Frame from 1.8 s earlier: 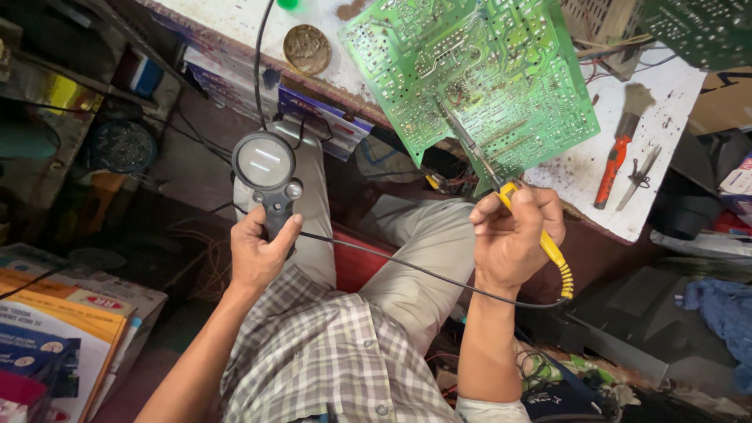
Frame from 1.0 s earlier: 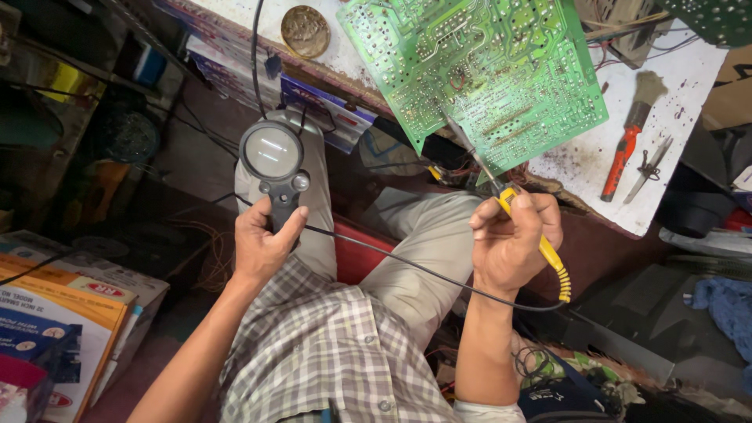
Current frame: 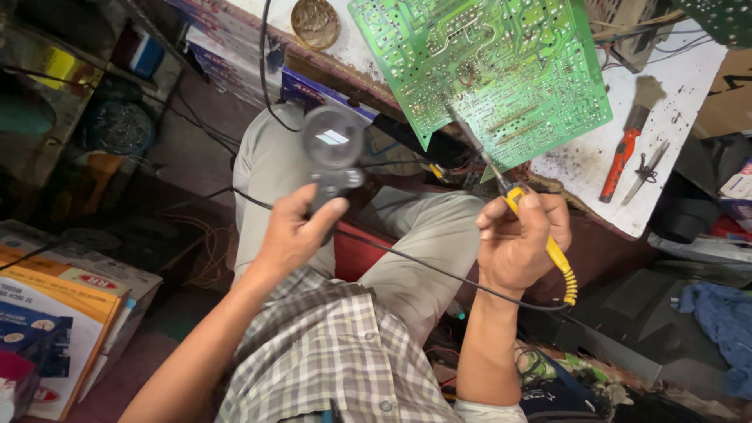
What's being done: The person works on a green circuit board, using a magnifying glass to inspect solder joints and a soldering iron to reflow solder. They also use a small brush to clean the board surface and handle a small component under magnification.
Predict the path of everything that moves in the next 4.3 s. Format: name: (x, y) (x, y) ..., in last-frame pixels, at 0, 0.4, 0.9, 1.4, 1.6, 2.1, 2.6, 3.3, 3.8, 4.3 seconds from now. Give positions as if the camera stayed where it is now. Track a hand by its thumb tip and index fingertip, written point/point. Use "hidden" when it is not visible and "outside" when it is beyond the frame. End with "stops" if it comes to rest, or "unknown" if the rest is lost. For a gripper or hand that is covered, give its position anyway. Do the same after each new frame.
black magnifying glass: (333, 159) (422, 145) (432, 152) (432, 151) (432, 151) (433, 151) (432, 151) (430, 150) stops
yellow soldering iron: (521, 203) (516, 205) (509, 197) (509, 195) (511, 194) (513, 193) (508, 192) (514, 192) (509, 193) (507, 188)
left hand: (343, 203)/(342, 206) (413, 205)/(413, 187) (422, 213)/(422, 192) (420, 214)/(421, 193) (422, 215)/(421, 195) (422, 215)/(422, 193) (422, 214)/(422, 192) (419, 213)/(419, 194) (421, 214)/(420, 193) (418, 211)/(414, 196)
right hand: (538, 198)/(527, 202) (533, 200)/(524, 205) (524, 192)/(515, 198) (524, 189)/(514, 196) (526, 188)/(514, 196) (529, 187)/(519, 194) (525, 185)/(514, 195) (531, 187)/(520, 192) (527, 186)/(517, 192) (522, 181)/(513, 189)

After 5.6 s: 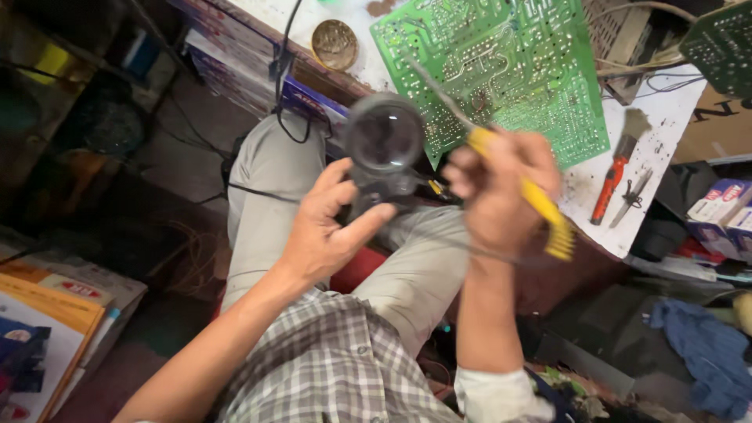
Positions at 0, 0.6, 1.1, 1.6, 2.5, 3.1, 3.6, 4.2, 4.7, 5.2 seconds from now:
black magnifying glass: (383, 156) (432, 170) (433, 170) (432, 171) (431, 170) (430, 171) (430, 170) (430, 171) (429, 171) (402, 183)
yellow soldering iron: (488, 147) (505, 213) (501, 208) (500, 211) (498, 211) (495, 210) (498, 211) (498, 209) (507, 214) (525, 205)
left hand: (388, 214)/(375, 207) (427, 228)/(420, 212) (427, 226)/(422, 210) (427, 228)/(422, 210) (425, 229)/(418, 212) (425, 230)/(416, 214) (425, 230)/(418, 213) (424, 230)/(416, 214) (425, 230)/(418, 210) (403, 235)/(391, 220)
right hand: (499, 140)/(495, 144) (523, 208)/(512, 214) (518, 203)/(506, 210) (517, 207)/(506, 211) (516, 207)/(506, 211) (513, 208)/(503, 212) (517, 206)/(505, 211) (517, 205)/(505, 211) (528, 209)/(516, 212) (536, 221)/(536, 201)

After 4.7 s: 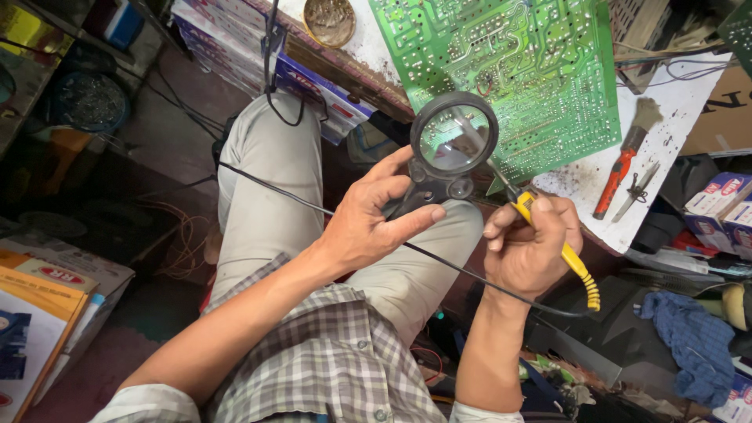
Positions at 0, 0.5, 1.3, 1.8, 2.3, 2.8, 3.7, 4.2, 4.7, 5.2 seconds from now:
black magnifying glass: (447, 155) (415, 165) (392, 213) (121, 188) (31, 184) (72, 170) (240, 174) (242, 191) (289, 197) (397, 203)
yellow soldering iron: (529, 208) (550, 200) (686, 298) outside outside outside outside outside hidden hidden
orange toothbrush: hidden hidden hidden hidden hidden hidden hidden (403, 172) (440, 213) (424, 199)
left hand: (437, 219)/(431, 197) (412, 221)/(401, 204) (392, 268)/(394, 251) (182, 222)/(199, 215) (98, 202)/(118, 199) (131, 192)/(148, 190) (263, 218)/(269, 216) (263, 232)/(269, 232) (303, 249)/(306, 240) (382, 268)/(388, 247)
right hand: (550, 203)/(536, 205) (558, 217)/(559, 195) (646, 258)/(640, 250) outside unknown

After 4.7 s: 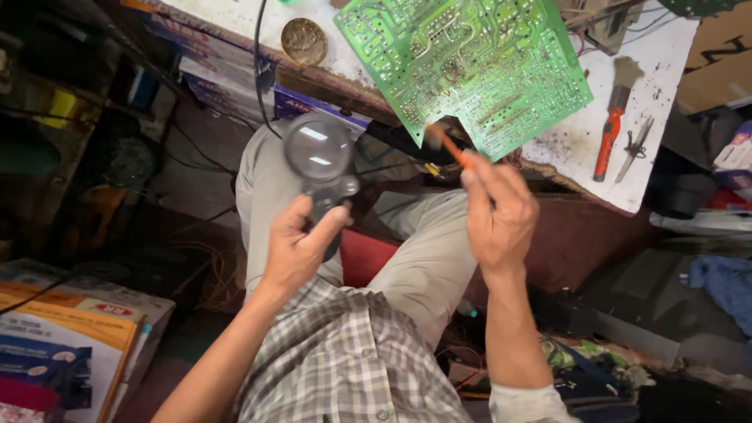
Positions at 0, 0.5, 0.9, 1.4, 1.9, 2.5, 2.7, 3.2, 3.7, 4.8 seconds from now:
black magnifying glass: (323, 169) (423, 150) (423, 152) (423, 155) (425, 151) (421, 151) (424, 153) (422, 152) (424, 157) (422, 142)
orange toothbrush: (462, 157) (445, 146) (432, 159) (454, 140) (442, 144) (450, 173) (484, 148) (442, 154) (538, 118) (454, 119)
left hand: (343, 214)/(344, 207) (419, 210)/(420, 193) (419, 212)/(423, 196) (423, 215)/(426, 200) (423, 213)/(428, 193) (422, 212)/(427, 193) (423, 215)/(420, 207) (421, 217)/(428, 189) (424, 217)/(426, 197) (422, 209)/(425, 174)
right hand: (465, 179)/(463, 161) (442, 166)/(449, 160) (441, 174)/(441, 166) (447, 166)/(449, 165) (442, 162)/(446, 161) (453, 175)/(460, 187) (478, 161)/(487, 164) (442, 155)/(450, 163) (520, 132)/(528, 132) (444, 143)/(452, 152)

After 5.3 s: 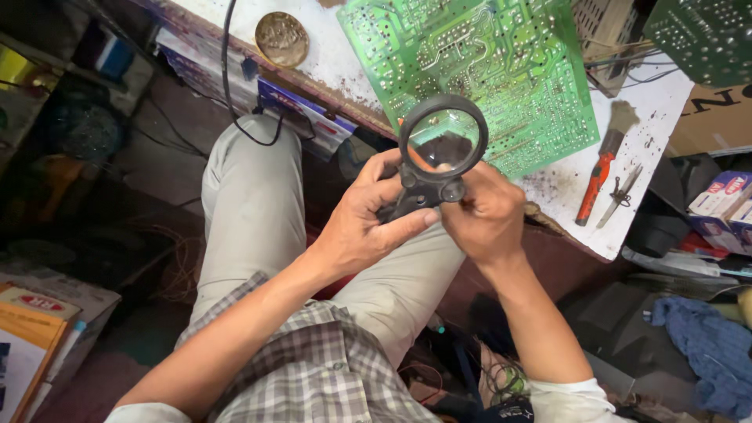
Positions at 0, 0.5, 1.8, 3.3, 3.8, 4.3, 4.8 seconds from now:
black magnifying glass: (437, 157) (451, 165) (455, 158) (463, 157) (465, 158) (462, 156) (454, 149)
orange toothbrush: (442, 176) (518, 154) (494, 164) (512, 149) (494, 146) (500, 142) (492, 136)
left hand: (431, 222)/(438, 186) (439, 231)/(443, 189) (446, 226)/(450, 192) (452, 223)/(446, 199) (453, 222)/(455, 189) (451, 222)/(455, 189) (446, 216)/(451, 187)
right hand: (454, 173)/(459, 174) (515, 160)/(525, 155) (487, 172)/(496, 171) (510, 147)/(516, 143) (488, 152)/(499, 159) (484, 144)/(496, 150) (487, 144)/(490, 144)

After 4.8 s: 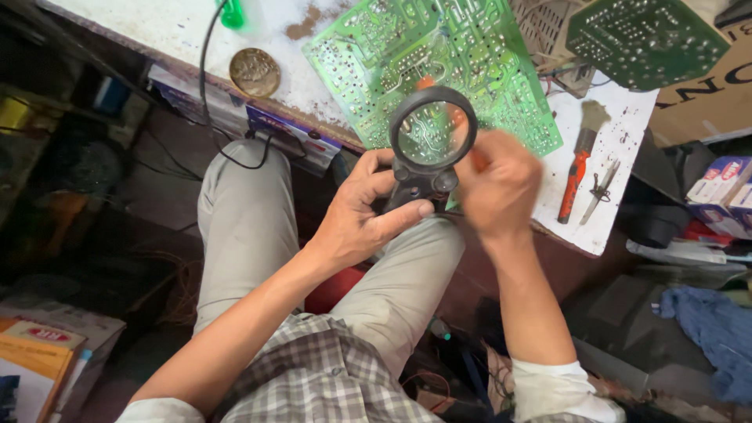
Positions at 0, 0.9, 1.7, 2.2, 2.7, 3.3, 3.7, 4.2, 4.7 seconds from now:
black magnifying glass: (428, 150) (423, 153) (384, 190) (369, 178) (361, 174) (371, 174) (423, 115) (460, 91) (459, 91)
orange toothbrush: (464, 135) (452, 136) (491, 161) (413, 90) (393, 72) (463, 130) (634, 195) (613, 195) (605, 195)
left hand: (425, 215)/(428, 187) (420, 214)/(423, 189) (391, 236)/(392, 209) (379, 221)/(378, 195) (374, 216)/(375, 196) (376, 212)/(380, 190) (422, 167)/(398, 165) (455, 145)/(409, 143) (454, 146)/(419, 142)
right hand: (460, 143)/(463, 144) (439, 143)/(444, 135) (493, 163)/(502, 156) (400, 105)/(406, 103) (386, 80)/(401, 105) (475, 133)/(484, 130) (632, 201)/(620, 205) (615, 202)/(600, 208) (607, 201)/(596, 205)

